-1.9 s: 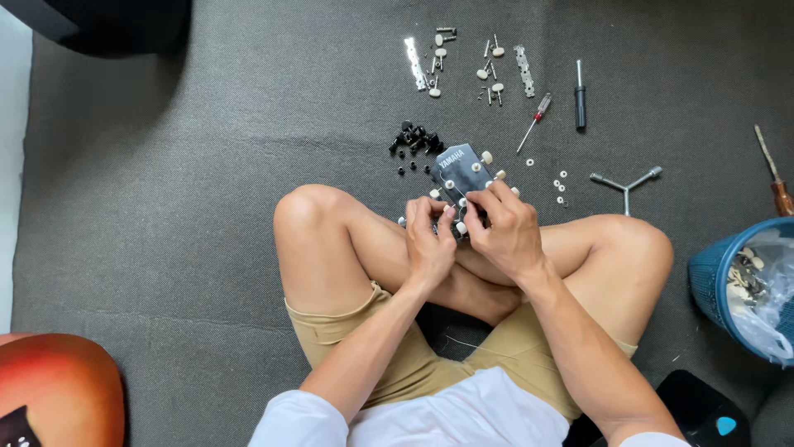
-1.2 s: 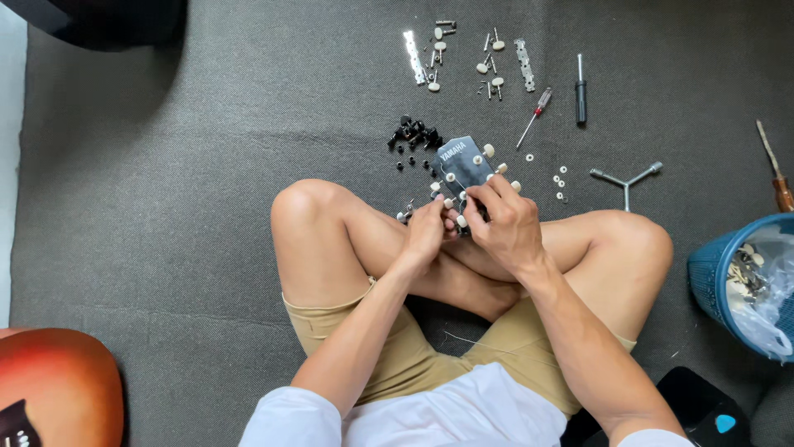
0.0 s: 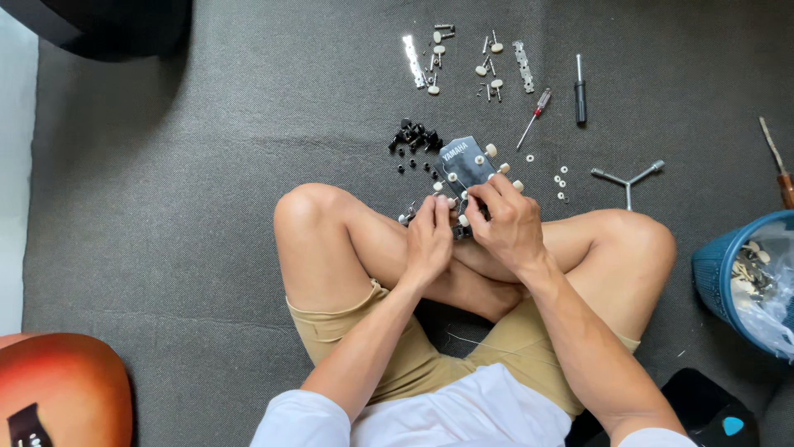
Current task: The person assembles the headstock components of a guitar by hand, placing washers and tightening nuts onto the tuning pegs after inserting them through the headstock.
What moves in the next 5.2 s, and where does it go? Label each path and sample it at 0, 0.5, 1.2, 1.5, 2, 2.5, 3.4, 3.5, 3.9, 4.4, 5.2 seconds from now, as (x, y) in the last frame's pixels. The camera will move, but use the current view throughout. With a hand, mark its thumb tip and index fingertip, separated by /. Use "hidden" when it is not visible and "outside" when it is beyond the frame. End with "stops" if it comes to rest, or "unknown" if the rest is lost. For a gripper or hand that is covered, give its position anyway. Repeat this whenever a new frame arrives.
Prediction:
left hand: (442, 195)/(452, 211) (453, 198)/(454, 208) (466, 206)/(462, 202) (467, 206)/(464, 202) (464, 206)/(464, 202) (434, 199)/(444, 196) (462, 196)/(463, 205) (456, 199)/(452, 202) (446, 192)/(452, 211) (454, 203)/(450, 203) (463, 205)/(463, 200)

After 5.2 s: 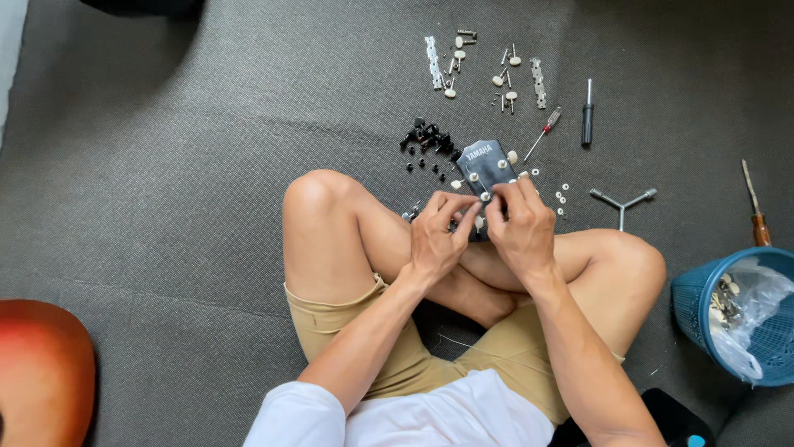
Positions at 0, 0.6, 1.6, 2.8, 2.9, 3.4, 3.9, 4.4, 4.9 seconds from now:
black Yamaha acoustic guitar: (489, 185) (492, 183) (503, 197) (496, 238) (498, 240) (498, 244) (511, 216) (493, 199) (498, 199)
left hand: (477, 207)/(478, 203) (473, 205)/(468, 196) (463, 194)/(466, 200) (435, 210)/(442, 219) (431, 210)/(442, 223) (427, 205)/(439, 224) (448, 184)/(449, 198) (435, 167)/(432, 184) (446, 171)/(448, 195)
right hand: (498, 195)/(496, 191) (502, 196)/(504, 196) (519, 292)/(511, 256) (532, 336)/(544, 306) (535, 339)/(547, 310) (542, 352)/(551, 321) (546, 321)/(564, 287) (533, 286)/(531, 260) (536, 290)/(529, 254)

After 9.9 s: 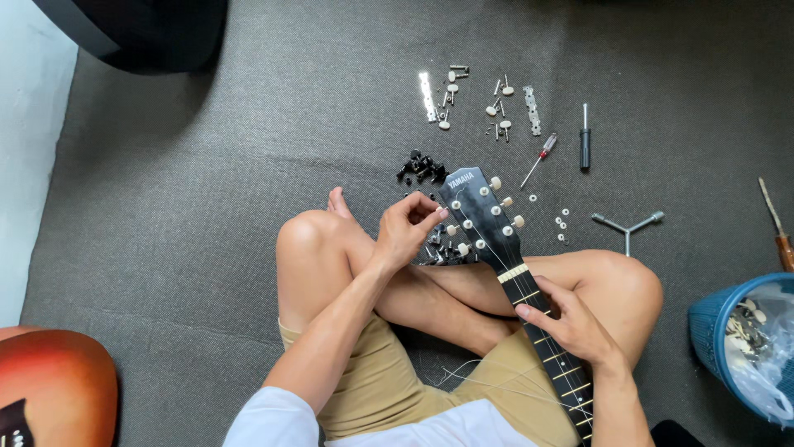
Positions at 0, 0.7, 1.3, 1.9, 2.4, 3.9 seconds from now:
left hand: (444, 213)/(439, 209) (434, 202)/(448, 223) (447, 219)/(437, 209) (438, 200)/(439, 218) stops

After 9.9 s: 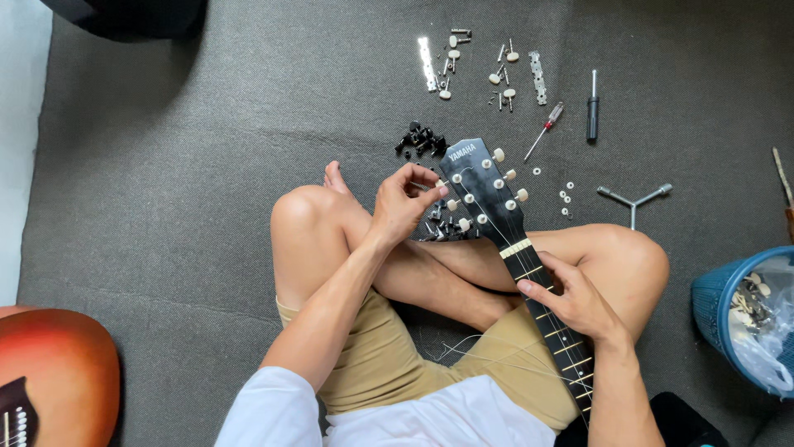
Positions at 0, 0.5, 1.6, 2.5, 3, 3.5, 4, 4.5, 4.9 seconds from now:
left hand: (446, 192)/(437, 178) (443, 191)/(438, 182) (453, 182)/(457, 172) (448, 183)/(447, 166) (426, 168)/(447, 195) (453, 182)/(458, 195) (433, 171)/(438, 197) stops
right hand: (520, 284)/(512, 263) (522, 283)/(513, 262) (521, 291)/(516, 274) (472, 199)/(479, 176) (475, 174)/(473, 156) (469, 183)/(471, 180) (473, 177)/(471, 169) (463, 178)/(460, 179) (461, 177)/(460, 179)

